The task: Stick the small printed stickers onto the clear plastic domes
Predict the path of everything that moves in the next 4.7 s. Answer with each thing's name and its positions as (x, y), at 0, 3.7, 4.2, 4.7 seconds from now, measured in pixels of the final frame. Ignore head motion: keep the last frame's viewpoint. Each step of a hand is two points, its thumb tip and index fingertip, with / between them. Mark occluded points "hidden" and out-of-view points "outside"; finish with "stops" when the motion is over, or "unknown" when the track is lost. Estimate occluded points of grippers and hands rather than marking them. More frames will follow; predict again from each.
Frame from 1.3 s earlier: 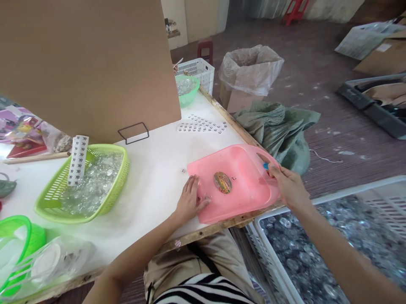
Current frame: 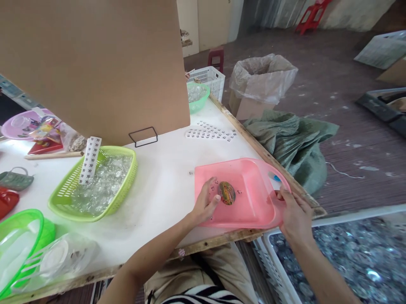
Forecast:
left hand: (217, 194)/(215, 177) (192, 196)/(193, 194) (175, 214)/(177, 208) (107, 220)/(106, 214)

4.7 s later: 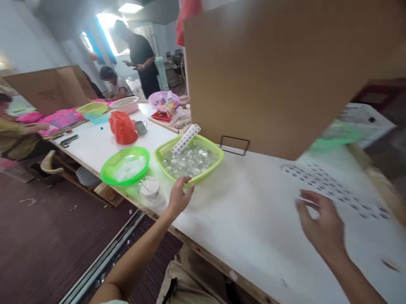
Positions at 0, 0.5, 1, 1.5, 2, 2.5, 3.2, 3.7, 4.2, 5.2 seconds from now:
bunch of clear plastic domes: hidden hidden (193, 168) (191, 164) (193, 158) (234, 190) (233, 214) stops
handful of clear plastic domes: hidden hidden hidden hidden hidden hidden hidden (197, 158) (195, 155) (244, 193)
left hand: (195, 187)/(195, 182) (190, 172)/(184, 168) (189, 159)/(185, 163) (187, 155)/(189, 156) (189, 149)/(193, 149) (230, 180)/(234, 180) (205, 164)/(204, 162) (193, 154)/(187, 156) (190, 150)/(192, 150) (237, 183)/(239, 179)

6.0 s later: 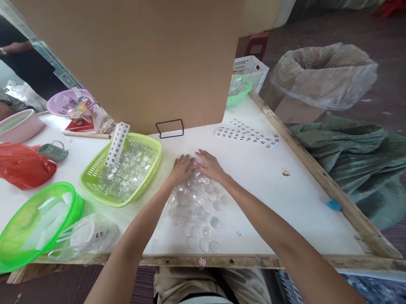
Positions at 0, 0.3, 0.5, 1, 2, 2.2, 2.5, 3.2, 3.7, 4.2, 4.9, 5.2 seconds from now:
bunch of clear plastic domes: (195, 203) (196, 203) (200, 204) (200, 207) (203, 205) stops
left hand: (195, 166)/(195, 158) (182, 183)/(183, 173) (197, 179)/(194, 164) (214, 181)/(212, 163) (231, 182)/(235, 181) (233, 177)/(236, 177) (231, 176)/(235, 174) (235, 187)/(240, 183) (232, 183)/(239, 178) (227, 176)/(229, 170) (236, 166)/(244, 159) (230, 173)/(235, 166)
right hand: (196, 163)/(195, 154) (209, 169)/(204, 169) (220, 175)/(217, 164) (224, 165)/(221, 158) (259, 184)/(251, 181) (265, 183)/(256, 181) (258, 169)/(251, 166) (244, 159)/(243, 162) (265, 122)/(262, 121) unknown

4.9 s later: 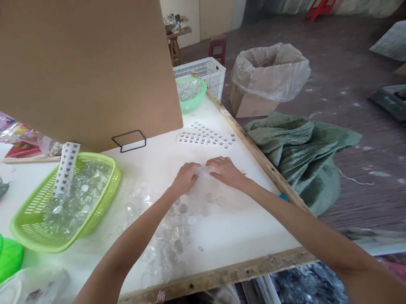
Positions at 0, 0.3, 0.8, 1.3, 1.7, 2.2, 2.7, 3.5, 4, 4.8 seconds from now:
left hand: (196, 175)/(203, 167) (189, 185)/(194, 176) (191, 190)/(198, 185) (192, 186)/(195, 178) (182, 181)/(190, 176) (187, 182)/(193, 179) (197, 185)/(203, 182) (204, 205)/(209, 203) (209, 222)/(216, 219) (215, 206)/(218, 196)
right hand: (213, 171)/(208, 167) (212, 168)/(208, 170) (221, 172)/(218, 170) (225, 172)/(219, 168) (225, 173)/(219, 172) (230, 180)/(227, 178) (232, 179)/(228, 172) (222, 190)/(217, 186) (229, 207)/(228, 210) (239, 200)/(236, 195)

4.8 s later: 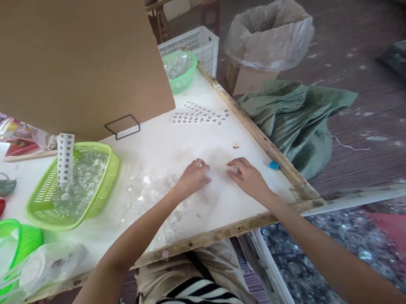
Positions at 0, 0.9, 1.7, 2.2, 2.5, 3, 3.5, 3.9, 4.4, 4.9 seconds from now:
left hand: (208, 179)/(210, 170) (208, 180)/(211, 172) (184, 178)/(187, 170) (190, 178)/(194, 168) (193, 199)/(193, 191) (201, 216)/(200, 204) (192, 202)/(197, 197) (194, 195)/(202, 192) (193, 184)/(196, 174) (204, 174)/(200, 157)
right hand: (230, 170)/(227, 167) (241, 179)/(236, 176) (207, 180)/(202, 179) (214, 184)/(209, 181) (215, 196)/(215, 196) (229, 191)/(231, 194) (205, 212)/(198, 210) (208, 209)/(202, 205) (209, 204)/(205, 202) (209, 199)/(198, 188)

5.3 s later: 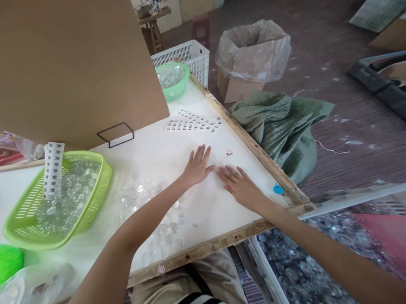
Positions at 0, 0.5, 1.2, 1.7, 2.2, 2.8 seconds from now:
left hand: (214, 166)/(209, 149) (184, 177)/(185, 163) (197, 187)/(201, 180) (204, 187)/(209, 184) (169, 186)/(175, 178) (167, 184)/(174, 177)
right hand: (225, 186)/(216, 172) (202, 176)/(193, 167) (216, 184)/(213, 182) (217, 191)/(212, 188) (199, 183)/(190, 180) (184, 184)/(183, 186)

